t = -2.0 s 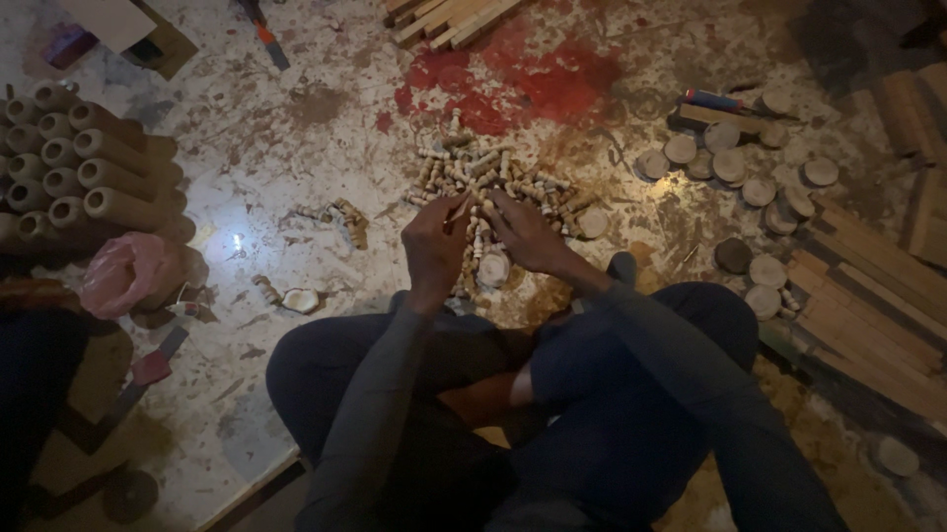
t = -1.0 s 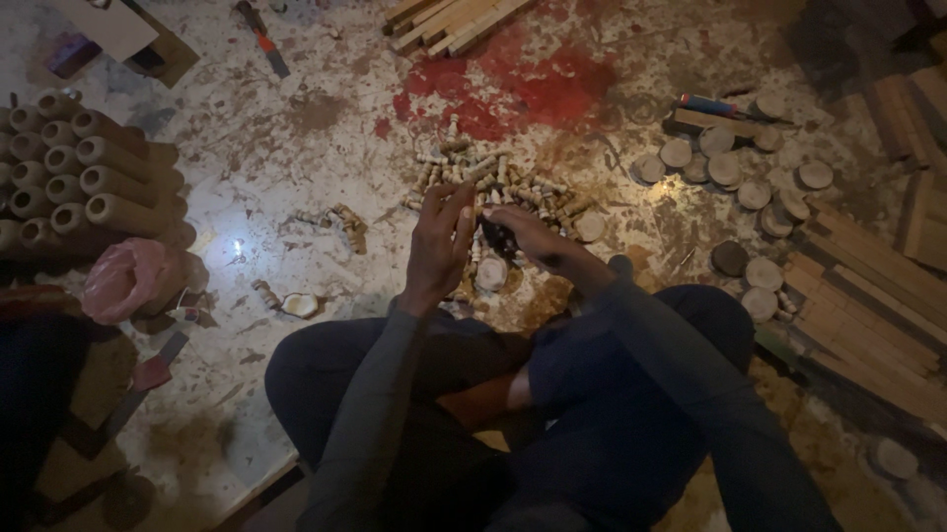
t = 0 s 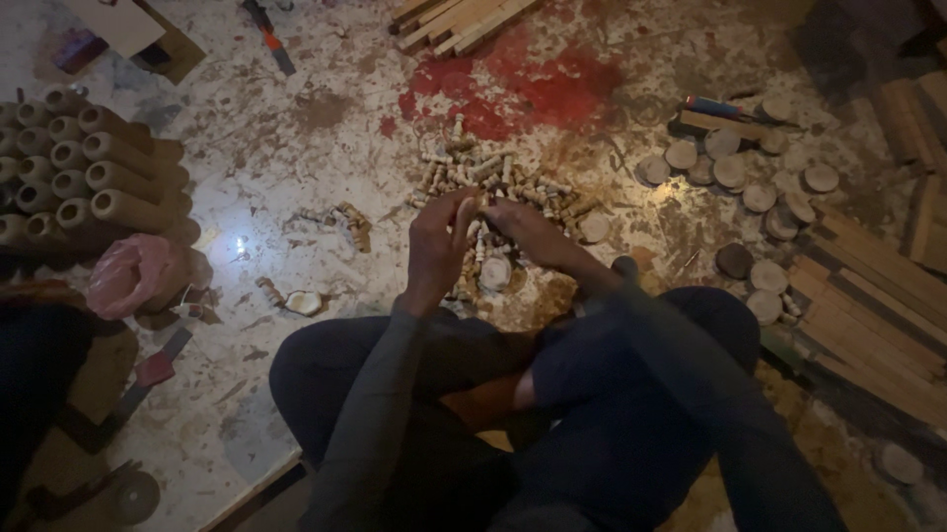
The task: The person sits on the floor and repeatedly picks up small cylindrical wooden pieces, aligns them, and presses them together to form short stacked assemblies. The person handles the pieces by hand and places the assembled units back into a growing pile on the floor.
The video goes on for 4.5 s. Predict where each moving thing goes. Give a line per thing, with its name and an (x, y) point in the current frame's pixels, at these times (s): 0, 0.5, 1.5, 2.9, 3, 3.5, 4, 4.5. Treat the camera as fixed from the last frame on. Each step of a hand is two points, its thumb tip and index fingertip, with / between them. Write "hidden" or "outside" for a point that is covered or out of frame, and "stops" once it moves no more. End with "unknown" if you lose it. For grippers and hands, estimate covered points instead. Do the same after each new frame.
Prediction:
small folded piece of sandpaper: (466, 210) (466, 210) (457, 211) (469, 213) (465, 212) (447, 209) (460, 206) (460, 211)
left hand: (470, 202)/(471, 191) (467, 203)/(468, 191) (455, 201)/(459, 200) (470, 206)/(470, 196) (467, 201)/(467, 194) (457, 199)/(466, 223) (467, 203)/(470, 186) (456, 195)/(470, 204)
right hand: (490, 204)/(476, 215) (489, 210)/(478, 220) (481, 221)/(491, 212) (485, 211)/(477, 216) (482, 216)/(487, 236) (488, 224)/(489, 208) (485, 213)/(489, 212) (474, 220)/(482, 235)

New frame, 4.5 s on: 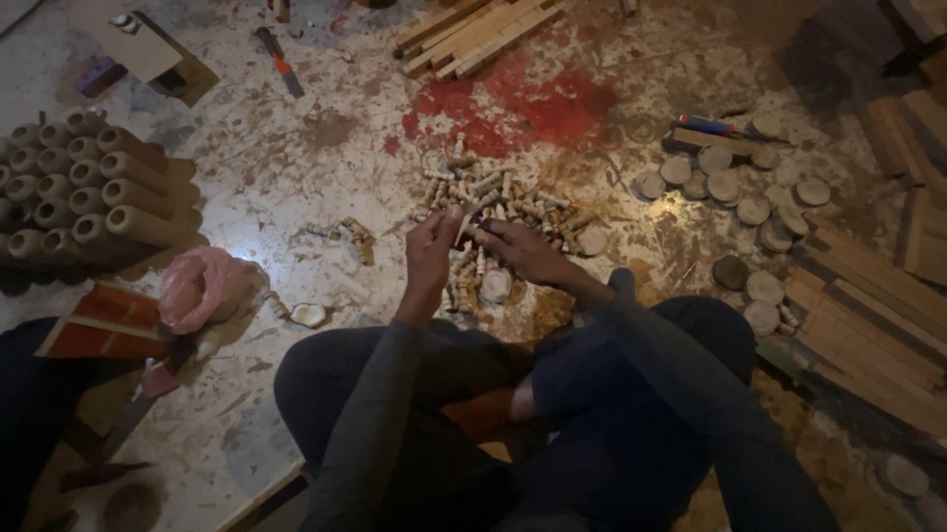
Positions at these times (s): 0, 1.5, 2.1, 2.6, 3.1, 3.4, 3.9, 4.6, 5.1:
left hand: (456, 210)/(470, 219) (454, 219)/(454, 210) (455, 219)/(462, 204) (463, 219)/(462, 200) (454, 234)/(465, 206) (466, 225)/(466, 198) (465, 224)/(465, 207) (469, 220)/(471, 216) (465, 223)/(465, 201)
right hand: (474, 234)/(482, 249) (486, 226)/(491, 226) (486, 225)/(486, 222) (489, 226)/(487, 219) (488, 220)/(486, 244) (493, 219)/(482, 241) (489, 235)/(490, 220) (481, 234)/(487, 220) (488, 214)/(481, 214)

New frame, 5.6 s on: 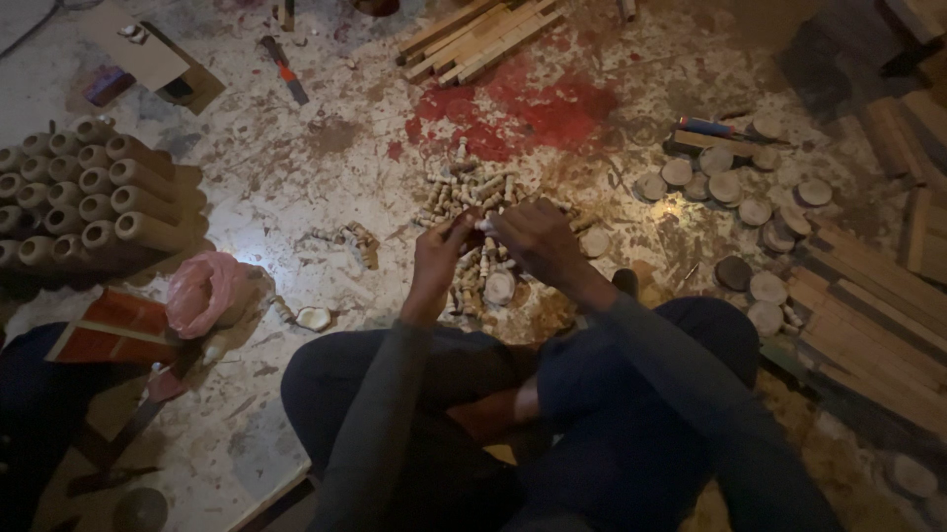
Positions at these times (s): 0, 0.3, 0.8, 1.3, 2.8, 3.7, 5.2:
small turned wooden spindle: (485, 225) (486, 221) (489, 217) (489, 221) (485, 219) (504, 219) (508, 208)
small folded piece of sandpaper: (463, 226) (463, 225) (461, 224) (458, 226) (454, 226) (479, 238) (497, 239)
left hand: (469, 220)/(478, 222) (469, 219)/(478, 214) (469, 224)/(462, 210) (463, 230)/(461, 210) (470, 225)/(471, 206) (467, 245)/(487, 216) (489, 249)/(497, 219)
right hand: (492, 232)/(492, 216) (507, 229)/(495, 214) (497, 226)/(504, 219) (491, 227)/(488, 220) (501, 230)/(493, 210) (502, 219)/(505, 230) (512, 206)/(516, 240)

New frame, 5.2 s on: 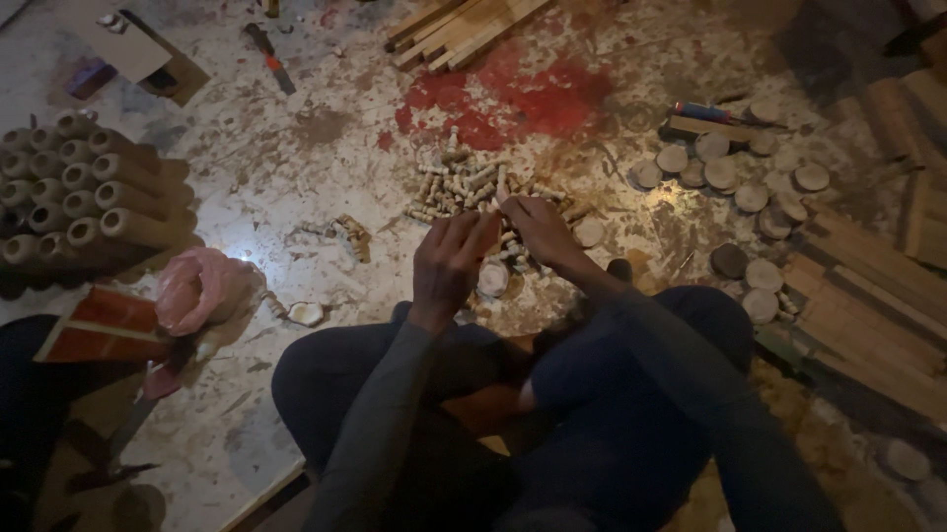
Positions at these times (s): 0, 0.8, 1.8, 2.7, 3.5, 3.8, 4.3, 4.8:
small turned wooden spindle: (502, 198) (501, 203) (491, 207) (494, 206) (499, 218) (497, 209) stops
small folded piece of sandpaper: (490, 231) (487, 228) (480, 232) (474, 230) (489, 239) (489, 233) (468, 231) (486, 232)
right hand: (505, 196)/(510, 230) (503, 203)/(517, 230) (494, 216)/(509, 222) (495, 206)/(505, 215) (497, 207)/(507, 224) (499, 204)/(506, 221) (498, 210)/(494, 210) (499, 205)/(510, 226)

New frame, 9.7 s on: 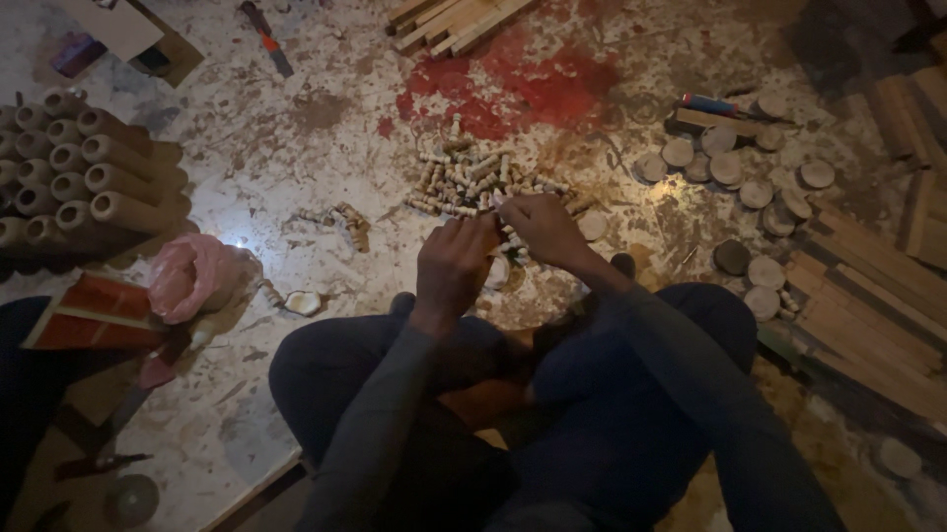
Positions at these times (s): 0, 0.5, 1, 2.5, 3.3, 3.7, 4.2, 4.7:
small turned wooden spindle: (500, 211) (496, 207) (501, 205) (469, 215) (478, 214) (473, 215) (475, 217) (498, 194)
small folded piece of sandpaper: (490, 233) (490, 241) (493, 230) (440, 217) (444, 213) (444, 217) (447, 219) (436, 213)
left hand: (487, 249)/(490, 220) (485, 243)/(492, 225) (485, 243)/(492, 213) (447, 209)/(450, 196) (456, 209)/(452, 191) (456, 211)/(453, 195) (461, 210)/(465, 201) (449, 205)/(446, 192)
right hand: (499, 204)/(511, 223) (497, 203)/(500, 220) (499, 195)/(513, 230) (481, 234)/(485, 209) (477, 219)/(473, 226) (479, 230)/(481, 213) (485, 226)/(483, 212) (499, 206)/(505, 188)

